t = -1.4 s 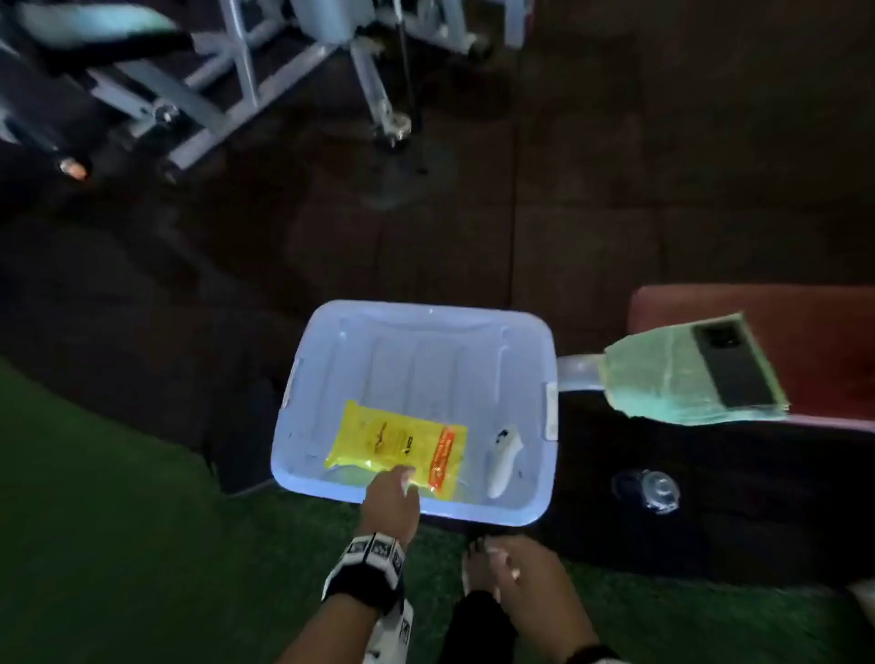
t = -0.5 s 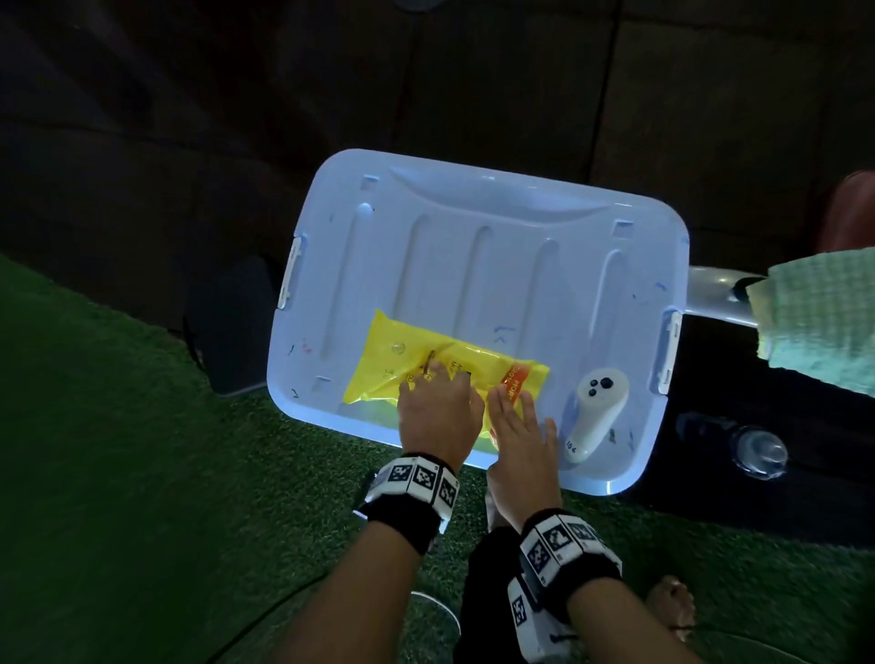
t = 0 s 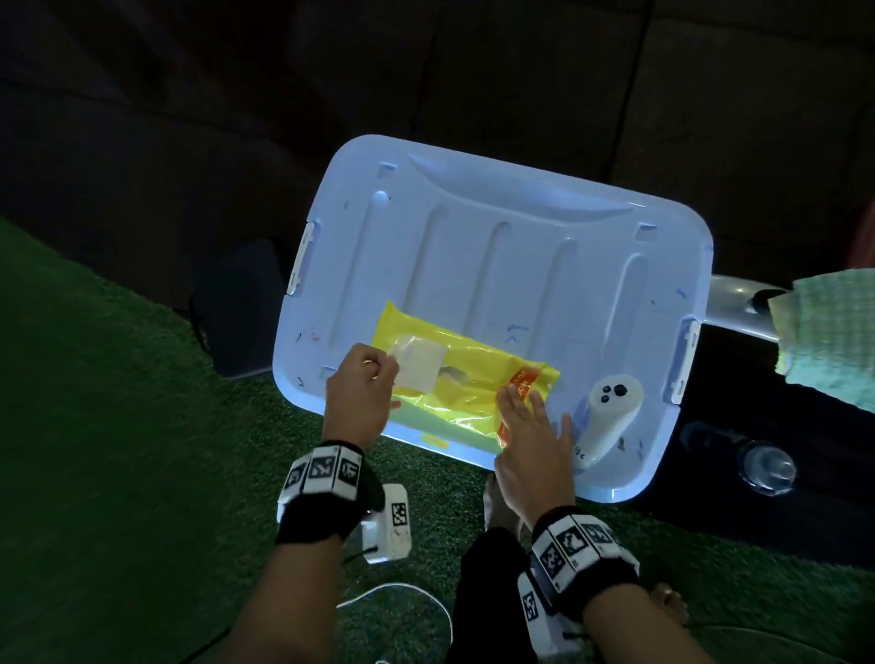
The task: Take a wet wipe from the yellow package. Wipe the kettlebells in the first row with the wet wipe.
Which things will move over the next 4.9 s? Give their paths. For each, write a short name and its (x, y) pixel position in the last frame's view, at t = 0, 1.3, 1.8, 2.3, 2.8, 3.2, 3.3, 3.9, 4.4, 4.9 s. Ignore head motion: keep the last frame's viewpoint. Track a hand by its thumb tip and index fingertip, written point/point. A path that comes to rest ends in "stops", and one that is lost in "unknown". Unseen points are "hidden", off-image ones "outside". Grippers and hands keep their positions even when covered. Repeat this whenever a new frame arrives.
white wet wipe: hidden (475, 377) (467, 355) (556, 387) (700, 464) outside outside outside outside outside
left hand: (390, 357)/(387, 367) (397, 359)/(396, 371) (412, 362)/(410, 372) (492, 414)/(487, 390) (563, 456)/(566, 424) outside outside outside outside outside
right hand: (510, 445)/(503, 384) (515, 379)/(500, 376) (457, 377)/(469, 357) (553, 395)/(546, 384) (695, 467)/(711, 442) outside outside outside outside outside

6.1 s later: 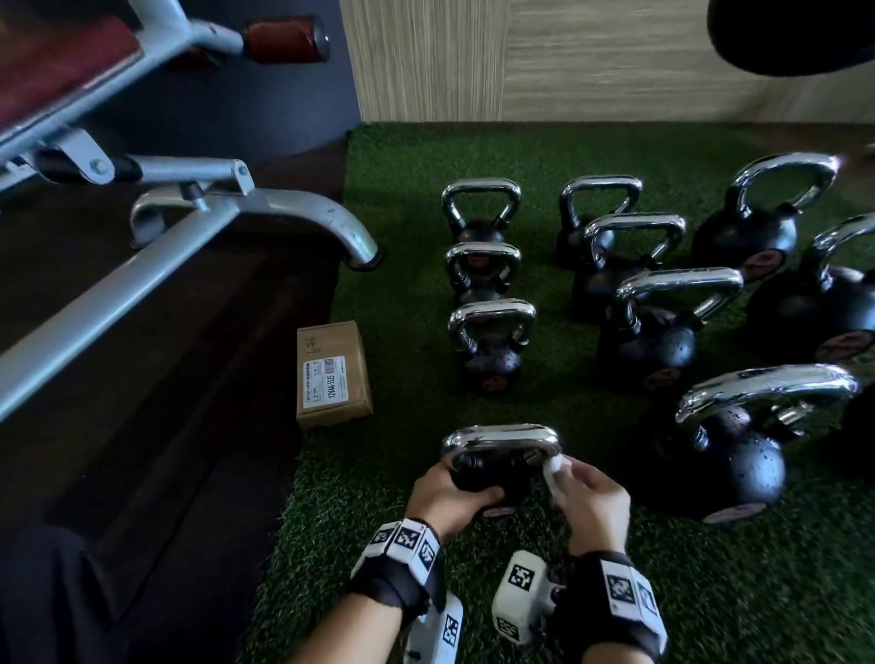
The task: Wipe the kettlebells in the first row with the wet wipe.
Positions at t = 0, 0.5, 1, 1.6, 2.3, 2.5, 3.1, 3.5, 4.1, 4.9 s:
white wet wipe: (554, 474) (495, 506) (480, 419) (473, 427) (450, 464) (459, 444) (475, 420) (486, 410) (518, 487) (463, 448)
left hand: (502, 493)/(482, 477) (483, 489)/(504, 502) (470, 410)/(471, 390) (461, 439)/(464, 416) (451, 467)/(443, 457) (462, 446)/(456, 436) (473, 425)/(471, 420) (488, 417)/(481, 407) (526, 494)/(512, 487) (456, 454)/(454, 446)
right hand: (560, 460)/(557, 459) (499, 491)/(498, 488) (511, 462)/(523, 453) (511, 461)/(519, 459) (512, 476)/(519, 469) (532, 522)/(522, 507) (505, 481)/(510, 450) (507, 475)/(512, 451) (512, 484)/(510, 456) (541, 432)/(541, 417)

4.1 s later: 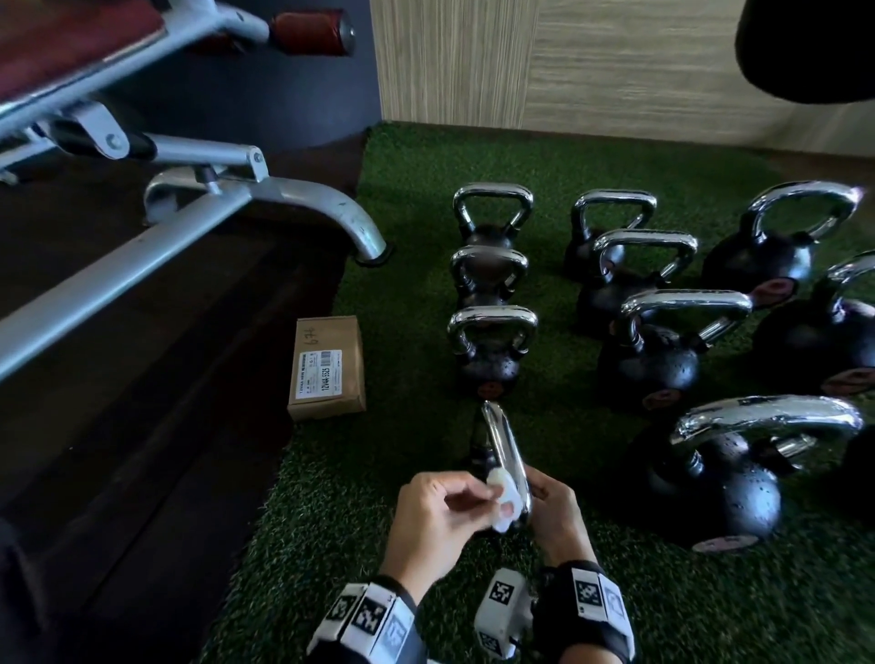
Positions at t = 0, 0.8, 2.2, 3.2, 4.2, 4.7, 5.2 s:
white wet wipe: (503, 497) (451, 452) (509, 436) (504, 417) (467, 508) (477, 487) (500, 446)
small black kettlebell with chrome handle: (499, 465) (489, 474) (491, 477) (490, 465) (476, 470) (477, 471) (478, 478)
left hand: (511, 505)/(497, 496) (442, 457)/(442, 449) (496, 518)/(502, 441) (502, 507)/(516, 431) (473, 508)/(479, 492) (478, 521)/(496, 498) (470, 516)/(501, 460)
right hand: (499, 494)/(499, 465) (531, 443)/(533, 427) (506, 444)/(511, 429) (511, 421)/(502, 403) (466, 493)/(461, 484) (476, 476)/(472, 470) (479, 457)/(492, 450)

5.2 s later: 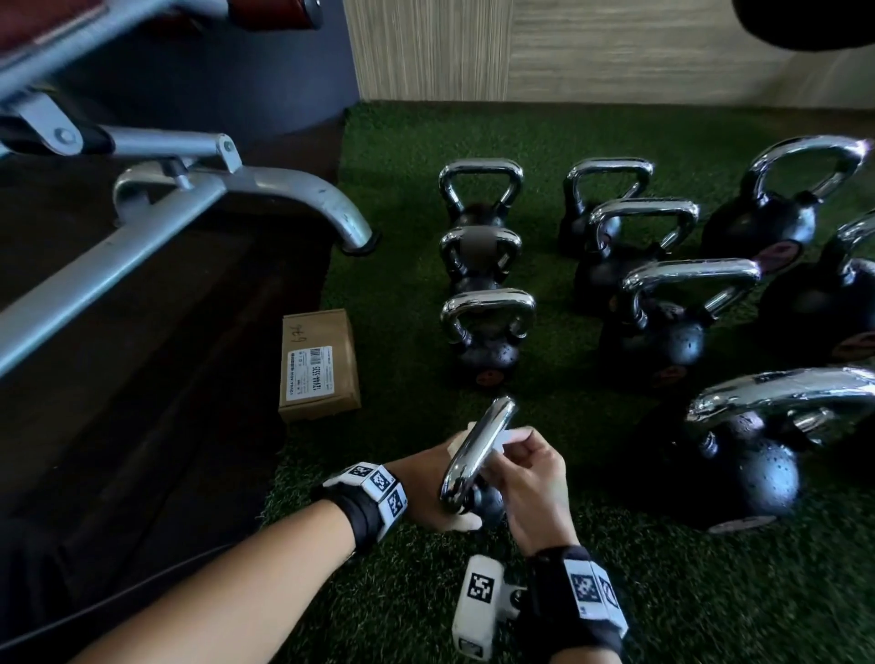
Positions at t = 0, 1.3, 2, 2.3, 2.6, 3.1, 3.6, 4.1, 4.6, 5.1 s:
white wet wipe: (503, 440) (518, 406) (559, 439) (531, 336) (507, 284) (518, 277) (494, 291) (516, 296) (541, 317) (543, 323)
left hand: (475, 512)/(505, 452) (490, 488)/(475, 457) (451, 490)/(492, 423) (425, 384)/(434, 354) (449, 355)/(437, 338) (483, 339)/(476, 338) (477, 340)/(472, 341) (475, 337)/(471, 340) (476, 344)/(474, 334) (460, 364)/(466, 338)
right hand: (482, 452)/(494, 445) (515, 412)/(494, 391) (544, 457)/(537, 415) (511, 345)/(518, 324) (513, 296)/(492, 285) (533, 279)/(513, 266) (498, 289)/(492, 272) (517, 284)/(509, 278) (538, 319)/(531, 304) (536, 322)/(540, 313)

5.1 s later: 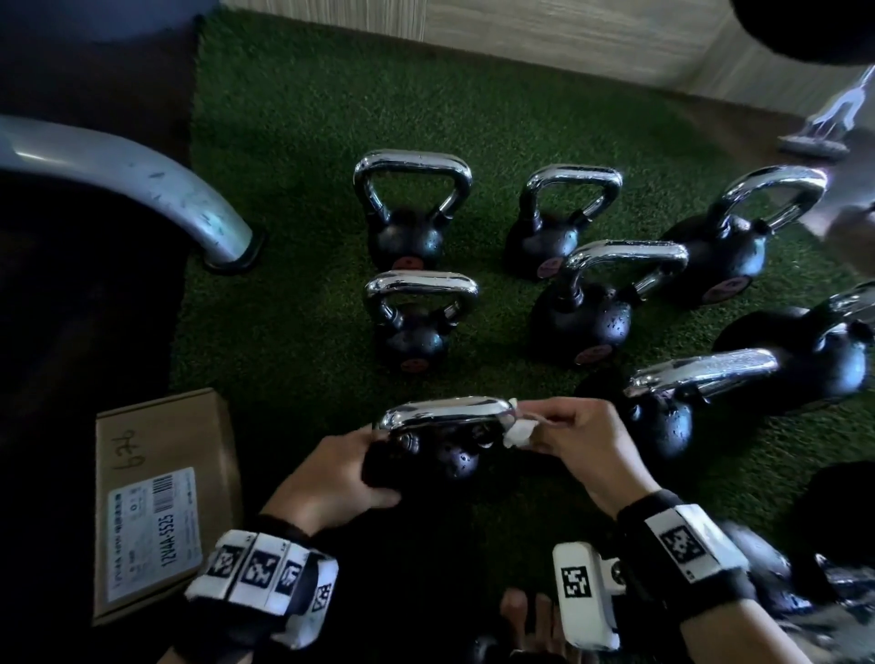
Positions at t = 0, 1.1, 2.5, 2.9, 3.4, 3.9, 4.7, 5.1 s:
white wet wipe: (520, 429) (446, 413) (404, 382) (416, 406) (425, 394) (456, 456) (434, 483) (424, 410)
small black kettlebell with chrome handle: (444, 441) (460, 438) (442, 449) (446, 450) (447, 451) (464, 449) (457, 449) (453, 469)
left hand: (405, 493)/(411, 450) (431, 417)/(448, 384) (411, 391)/(412, 403) (421, 393)/(424, 386) (431, 385)/(427, 366) (464, 452)/(454, 437) (443, 484)/(438, 468) (422, 406)/(419, 410)
right hand: (511, 430)/(514, 409) (467, 473)/(474, 433) (499, 507)/(489, 518) (448, 450)/(437, 431) (450, 454)/(443, 437) (459, 452)/(448, 440) (468, 463)/(465, 441) (437, 438)/(429, 380)

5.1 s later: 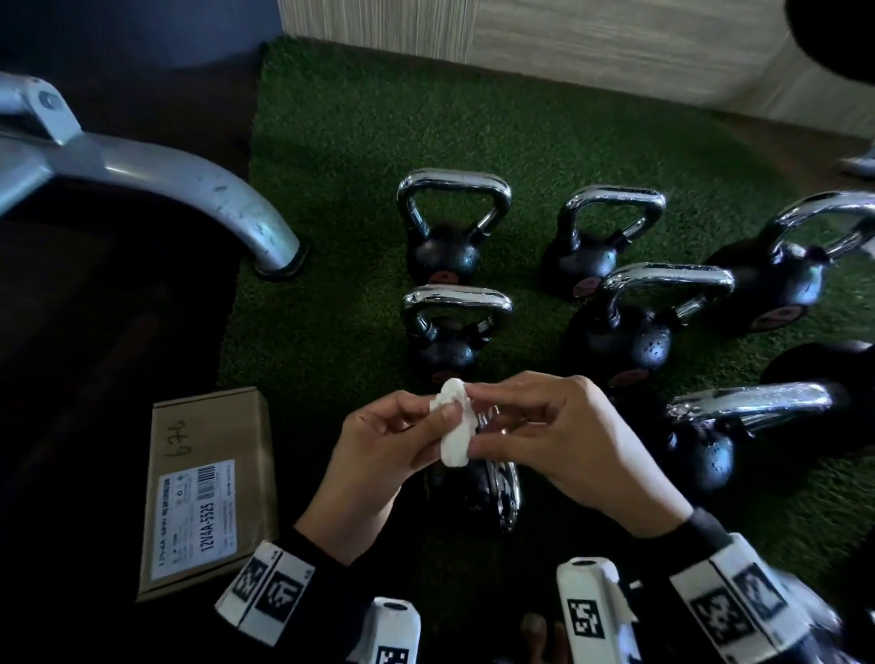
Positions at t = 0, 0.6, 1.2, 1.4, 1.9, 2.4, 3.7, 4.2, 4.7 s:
white wet wipe: (455, 422) (539, 401) (492, 413) (479, 417) (474, 394) (454, 408) (435, 458) (452, 404) (459, 394)
small black kettlebell with chrome handle: (481, 482) (480, 465) (470, 463) (465, 458) (460, 456) (450, 446) (429, 448) (440, 449) (442, 444)
left hand: (453, 418)/(451, 421) (474, 518)/(473, 415) (488, 515)/(453, 399) (476, 508)/(458, 408) (473, 512)/(457, 403) (467, 495)/(468, 421) (452, 500)/(444, 446) (454, 504)/(453, 419) (454, 503)/(457, 434)
right hand: (468, 450)/(462, 393) (540, 407)/(545, 386) (479, 429)/(479, 421) (475, 416)/(472, 403) (482, 395)/(472, 373) (447, 402)/(447, 390) (423, 460)/(412, 456) (440, 416)/(445, 406) (460, 393)/(465, 393)

